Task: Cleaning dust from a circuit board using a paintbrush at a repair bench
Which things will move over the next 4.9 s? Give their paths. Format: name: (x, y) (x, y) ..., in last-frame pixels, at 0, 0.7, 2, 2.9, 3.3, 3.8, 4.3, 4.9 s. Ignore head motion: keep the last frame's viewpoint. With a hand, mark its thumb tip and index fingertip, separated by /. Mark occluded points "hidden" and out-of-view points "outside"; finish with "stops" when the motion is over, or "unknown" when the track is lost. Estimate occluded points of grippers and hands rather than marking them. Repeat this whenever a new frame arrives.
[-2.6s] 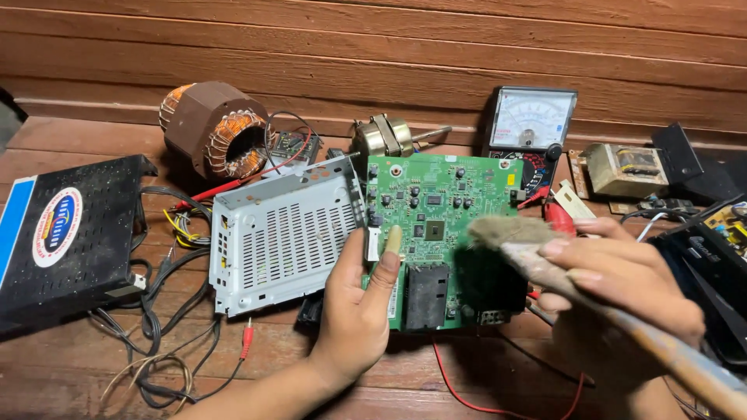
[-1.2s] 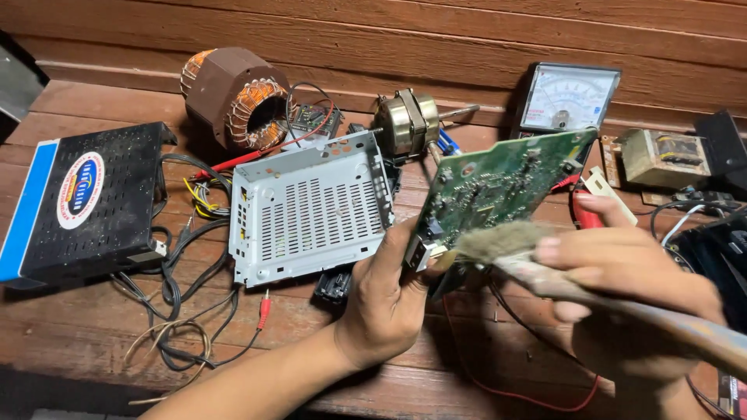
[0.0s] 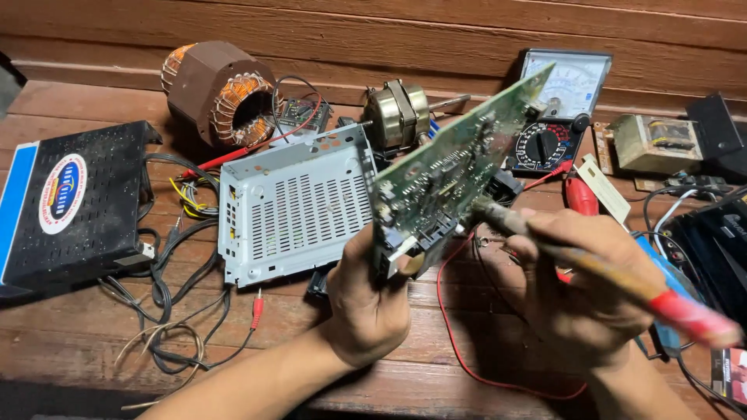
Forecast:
green circuit board: (453, 175) (454, 171) (435, 168) (433, 171) (433, 170) (426, 161) (380, 145) (383, 150)
paintbrush with red-tipped wooden handle: (595, 266) (606, 255) (607, 258) (591, 266) (625, 266) (615, 263) (629, 298) (581, 318)
left hand: (399, 260)/(383, 223) (398, 259)/(383, 225) (391, 238)/(369, 202) (387, 240)/(370, 208) (386, 235)/(375, 209) (381, 230)/(369, 200) (330, 190)/(330, 166) (325, 184)/(335, 167)
right hand: (521, 243)/(528, 232) (536, 246)/(564, 231) (518, 255)/(532, 235) (520, 256)/(535, 234) (526, 258)/(538, 241) (537, 243)/(558, 231) (592, 314)/(629, 285) (544, 318)/(560, 286)

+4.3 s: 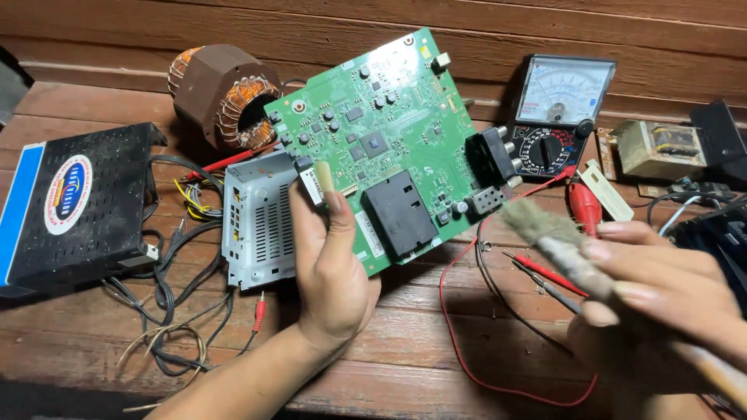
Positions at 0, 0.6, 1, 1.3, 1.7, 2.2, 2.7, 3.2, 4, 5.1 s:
green circuit board: (383, 149) (386, 154) (388, 155) (388, 151) (388, 152) (397, 154) (425, 170) (469, 189) (454, 177) (455, 180)
paintbrush with red-tipped wooden handle: (630, 303) (582, 323) (618, 314) (606, 288) (603, 288) (702, 250) (655, 299) (622, 274) (690, 257) (636, 319)
left hand: (334, 194)/(333, 170) (329, 188)/(338, 171) (333, 186)/(336, 168) (337, 186)/(335, 173) (340, 186)/(341, 175) (345, 191)/(349, 179) (386, 215)/(385, 192) (422, 267)/(406, 221) (404, 257)/(385, 218) (415, 245)/(395, 202)
right hand: (593, 319)/(630, 290) (546, 322)/(562, 291) (544, 287)/(562, 266) (536, 272)/(546, 249) (539, 270)/(552, 247) (627, 237)/(648, 226) (588, 265)/(610, 258) (540, 242)/(567, 237) (652, 234)/(694, 229) (587, 315)/(597, 280)

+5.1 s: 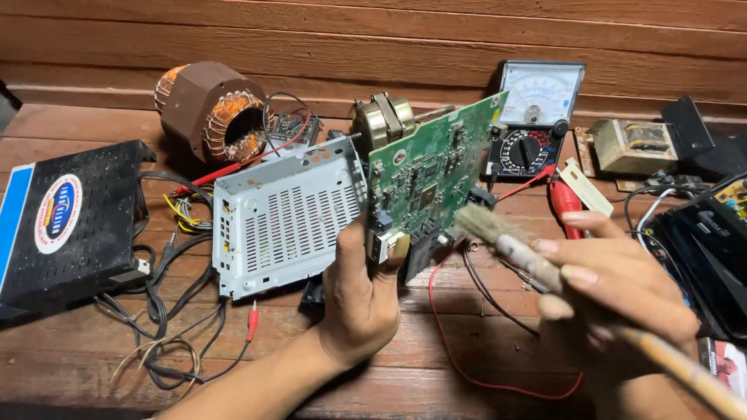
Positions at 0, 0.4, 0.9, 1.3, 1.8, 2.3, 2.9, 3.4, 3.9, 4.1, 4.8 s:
green circuit board: (431, 184) (392, 166) (417, 178) (460, 219) (472, 244) (486, 176) (461, 155) (506, 226) (443, 198) (427, 194) (475, 217)
paintbrush with red-tipped wooden handle: (601, 309) (566, 328) (600, 298) (693, 206) (617, 215) (637, 199) (615, 198) (713, 209) (673, 207) (675, 205) (657, 190)
left hand: (395, 249)/(374, 208) (365, 233)/(346, 204) (376, 238)/(360, 208) (405, 240)/(405, 215) (411, 235)/(422, 204) (397, 231)/(400, 195) (415, 220)/(398, 189) (474, 261)/(481, 228) (436, 227)/(429, 205) (420, 225)/(407, 196) (431, 239)/(421, 223)
right hand: (557, 308)/(564, 274) (511, 333)/(506, 292) (586, 299)/(596, 270) (681, 176)/(696, 141) (573, 206)/(575, 212) (604, 178)/(596, 175) (583, 184)/(575, 186) outside/(718, 175) (707, 197)/(675, 173) (713, 183)/(670, 168) (598, 177)/(598, 161)

